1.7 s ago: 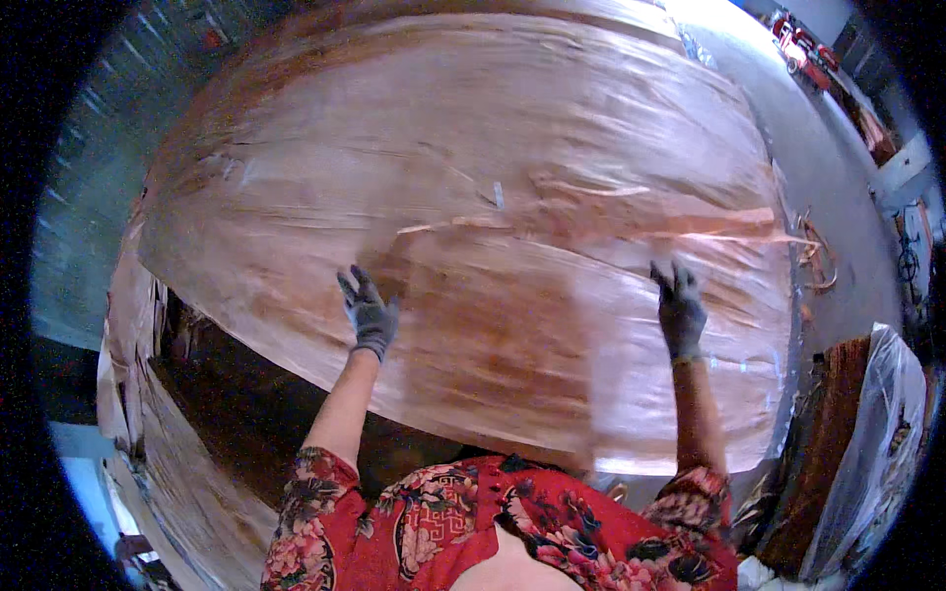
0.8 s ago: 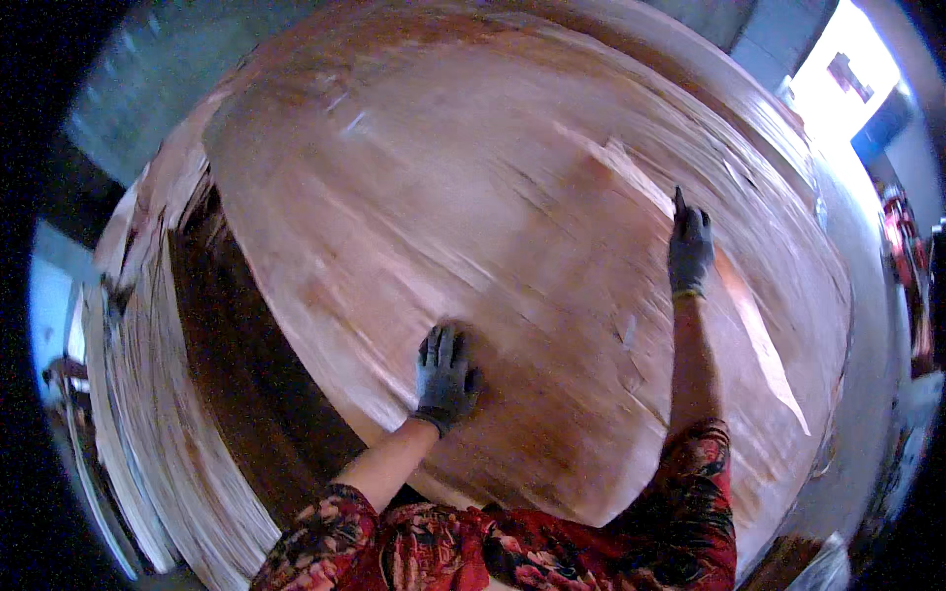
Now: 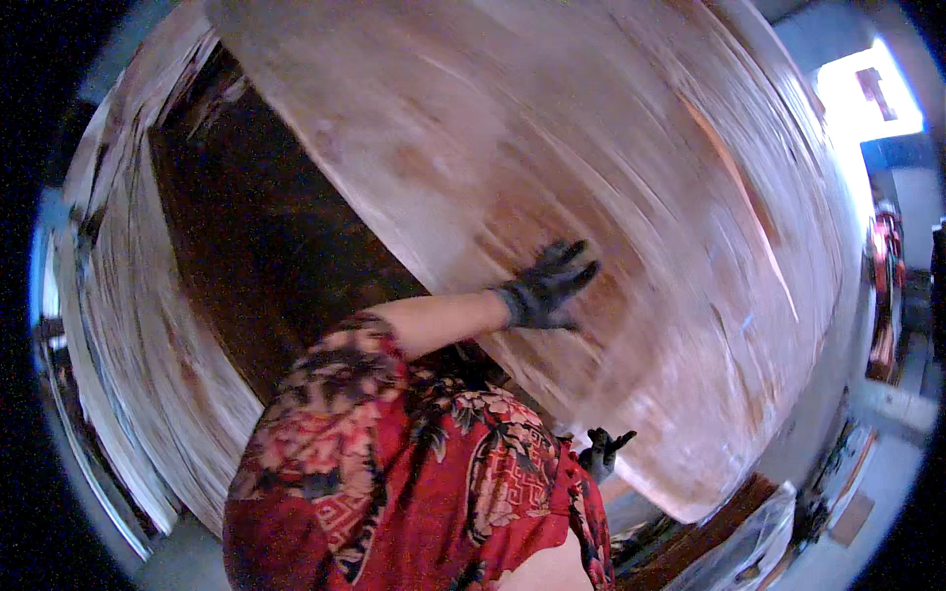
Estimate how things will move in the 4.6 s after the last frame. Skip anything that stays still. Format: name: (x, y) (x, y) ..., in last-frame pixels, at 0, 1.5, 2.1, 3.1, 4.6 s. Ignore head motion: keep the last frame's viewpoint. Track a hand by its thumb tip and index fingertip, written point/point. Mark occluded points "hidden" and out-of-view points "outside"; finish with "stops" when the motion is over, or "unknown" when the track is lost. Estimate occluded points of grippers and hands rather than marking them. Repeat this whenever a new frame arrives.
large wood veneer sheet: (576, 192) (630, 138) (543, 132) (574, 149) (653, 200)
wide veneer strip with tape: hidden hidden (407, 236) (503, 271) (642, 318)
small dark utility knife: hidden (601, 319) hidden hidden (682, 461)
left hand: (571, 326)/(590, 274) (473, 81)/(503, 71) (348, 187)/(374, 173) (409, 187)/(429, 166) (498, 131)/(519, 124)
right hand: (600, 439)/(612, 428) (654, 316)/(654, 305) (590, 417)/(582, 420) (578, 383)/(578, 379) (684, 444)/(684, 446)

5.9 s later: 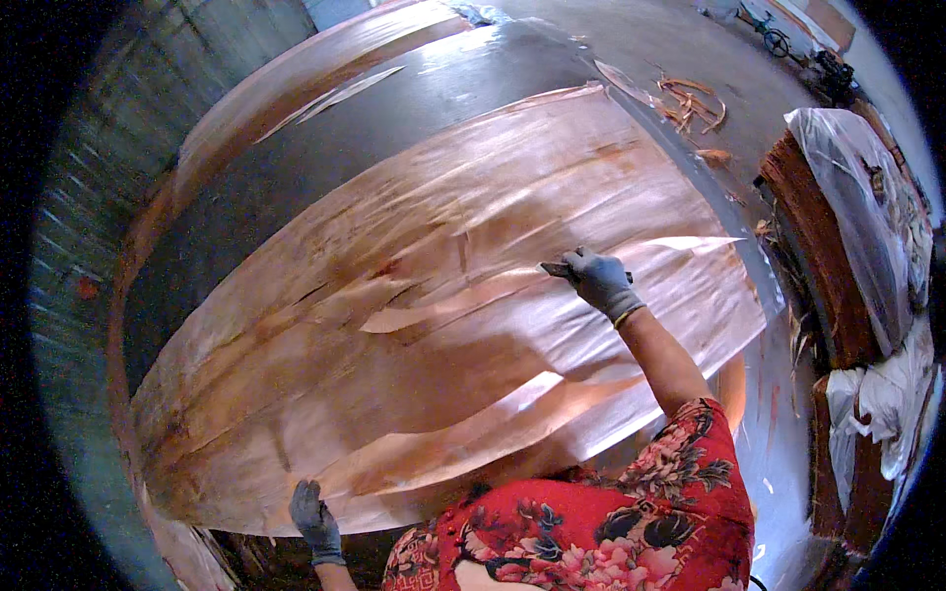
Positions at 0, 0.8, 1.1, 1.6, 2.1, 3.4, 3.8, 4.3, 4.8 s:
long narrow veneer strip: (554, 272) (496, 182) stops
wide veneer strip with tape: (473, 431) (406, 423) (424, 400) (421, 407) (384, 334) (397, 322) (370, 331) (361, 335) (370, 331)
small dark utility knife: (562, 270) (518, 403) (532, 340) (524, 331) (503, 238) (522, 279) (514, 282) (504, 286) (476, 291)
left hand: (318, 502)/(315, 484) (295, 428)/(291, 403) (326, 430)/(325, 407) (327, 459)/(322, 441) (299, 392)/(296, 376) (300, 403)/(292, 383) (270, 390)/(269, 376) (271, 394)/(264, 373) (366, 347)/(322, 331)
right hand: (572, 266)/(572, 256) (528, 414)/(519, 397) (542, 346)/(540, 335) (537, 330)/(535, 323) (516, 248)/(517, 242) (521, 273)/(522, 255) (515, 245)/(515, 240) (509, 279)/(504, 272) (489, 296)/(478, 284)

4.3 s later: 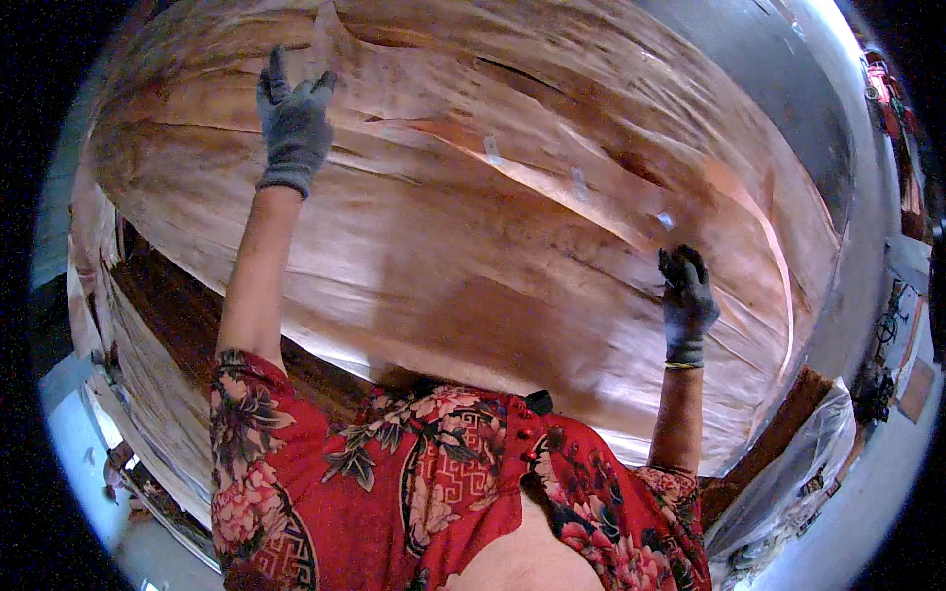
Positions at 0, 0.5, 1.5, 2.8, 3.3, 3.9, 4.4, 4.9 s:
wide veneer strip with tape: (495, 133) (503, 137) (513, 117) (525, 130) stops
small dark utility knife: (664, 262) (657, 249) (533, 139) (676, 254) (709, 202) (542, 137) (611, 172) (667, 221)
left hand: (323, 99)/(337, 68) (499, 159)/(470, 93) (508, 140)/(500, 93) (509, 162)/(458, 79) (539, 160)/(483, 80) (519, 135)/(495, 82) (532, 163)/(474, 79) (509, 157)/(456, 79)
right hand: (673, 263)/(677, 254) (661, 267)/(666, 249) (530, 153)/(556, 156) (692, 259)/(681, 248) (715, 220)/(706, 209) (559, 145)/(570, 139) (634, 188)/(633, 181) (684, 235)/(676, 221)

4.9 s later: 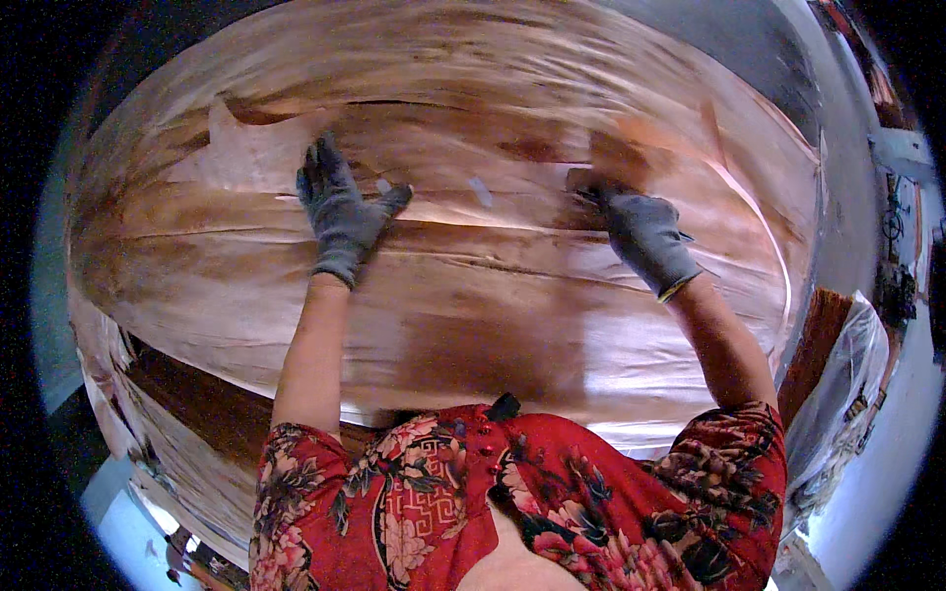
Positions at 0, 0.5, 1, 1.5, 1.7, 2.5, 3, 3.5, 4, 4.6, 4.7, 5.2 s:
wide veneer strip with tape: (436, 163) (436, 163) (436, 163) (398, 142) (406, 139) (358, 133) (366, 146) (320, 162) hidden (269, 26) (277, 30) (343, 62)
small dark utility knife: (591, 197) (654, 242) (596, 134) (486, 188) (487, 144) (480, 149) (484, 150) (484, 149) (487, 141) (553, 203) (550, 200) (605, 81)
short thin veneer offcut: hidden hidden hidden hidden (505, 279) (540, 297) (543, 301) (542, 301) (489, 325) stops
left hand: (403, 186)/(327, 134) (423, 172)/(351, 120) (445, 159)/(370, 107) (431, 173)/(357, 120) (432, 173)/(353, 118) (319, 133)/(311, 58) (337, 113)/(339, 112) (320, 158)/(326, 142) (86, 216)/(89, 204) (222, 58)/(238, 38) (225, 56)/(242, 36) (259, 82)/(273, 90)
right hand: (614, 206)/(602, 193) (667, 256)/(654, 230) (598, 174)/(595, 137) (497, 204)/(505, 198) (486, 184)/(482, 188) (478, 178)/(472, 148) (483, 175)/(477, 146) (484, 170)/(477, 146) (485, 158)/(476, 148) (545, 117)/(515, 111) (539, 110)/(509, 108) (570, 58)/(562, 35)

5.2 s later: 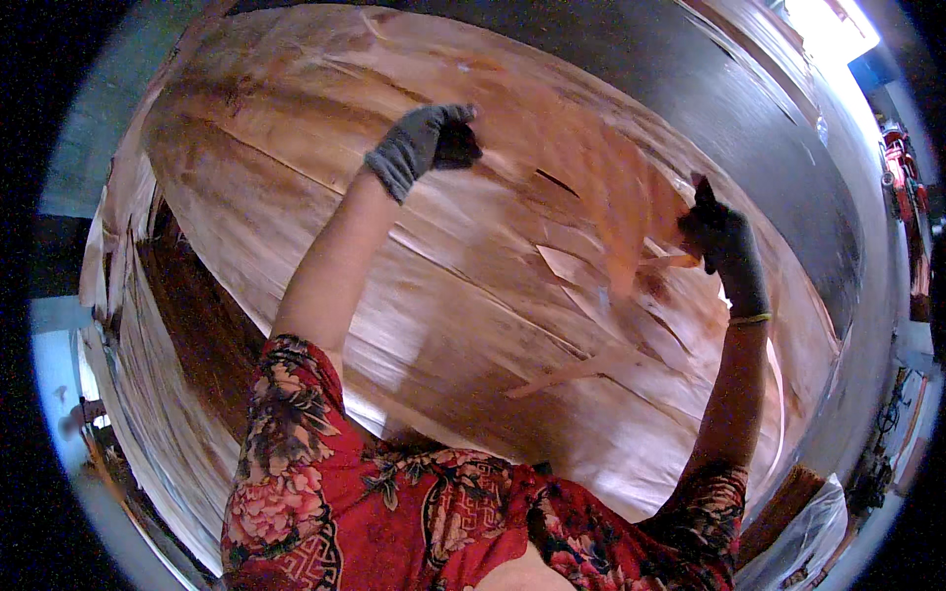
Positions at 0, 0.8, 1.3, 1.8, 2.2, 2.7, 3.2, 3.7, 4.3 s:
wide veneer strip with tape: (547, 140) (528, 143) (508, 125) (537, 151) stops
small dark utility knife: (701, 244) (588, 161) (535, 148) (496, 130) (536, 180) (603, 225) (701, 232) (502, 119) (571, 156)
left hand: (465, 103)/(472, 117) (492, 159)/(483, 172) (493, 148)/(483, 106) (489, 141)/(482, 103) (507, 150)/(477, 97) (504, 160)/(472, 98) (507, 158)/(466, 91) stops
right hand: (687, 219)/(687, 198) (582, 175)/(578, 180) (539, 167)/(537, 154) (499, 148)/(512, 148) (538, 193)/(552, 193) (604, 238)/(615, 232) (705, 240)/(690, 230) (523, 127)/(523, 122) (581, 164)/(592, 165)

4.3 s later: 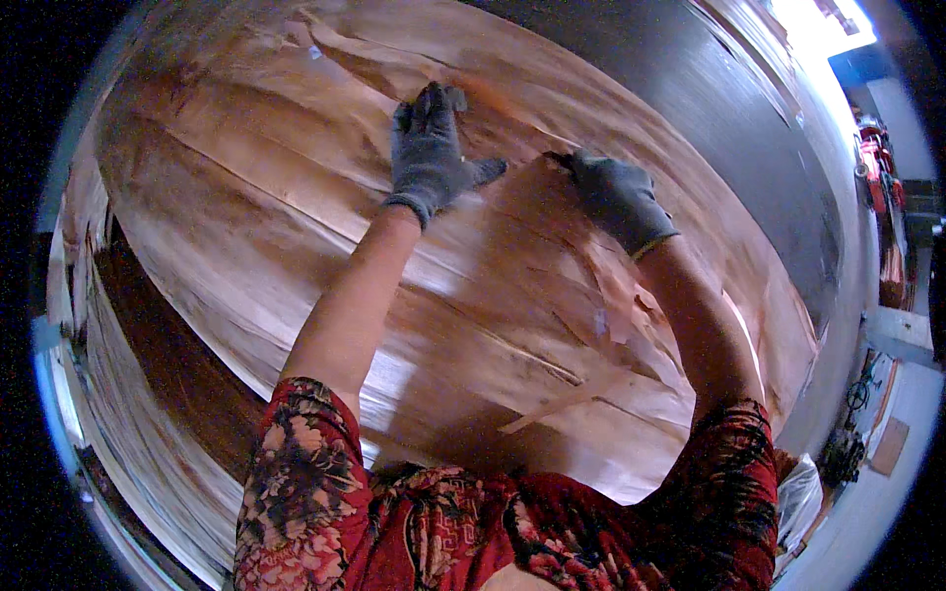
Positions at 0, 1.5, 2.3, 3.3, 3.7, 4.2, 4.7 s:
long narrow veneer strip: (746, 332) (746, 332) (746, 332) (753, 398) (687, 556) (476, 534) hidden
wide veneer strip with tape: (510, 130) (560, 177) (200, 201) (255, 307) (255, 307) (262, 224) (383, 274)
small dark utility knife: (563, 160) (628, 211) (612, 453) (753, 378) (647, 452) (518, 507) (430, 528)
left hand: (497, 165)/(453, 84) (500, 157)/(541, 83) (132, 284)/(126, 278) (501, 397)/(529, 361) (479, 342)/(507, 318) (260, 256)/(266, 222) (523, 343)/(544, 311)
right hand: (575, 169)/(585, 169) (623, 227)/(634, 220) (615, 435)/(653, 425) (750, 382)/(758, 370) (699, 551)/(712, 554) (494, 556)/(495, 558) (425, 529)/(423, 530)

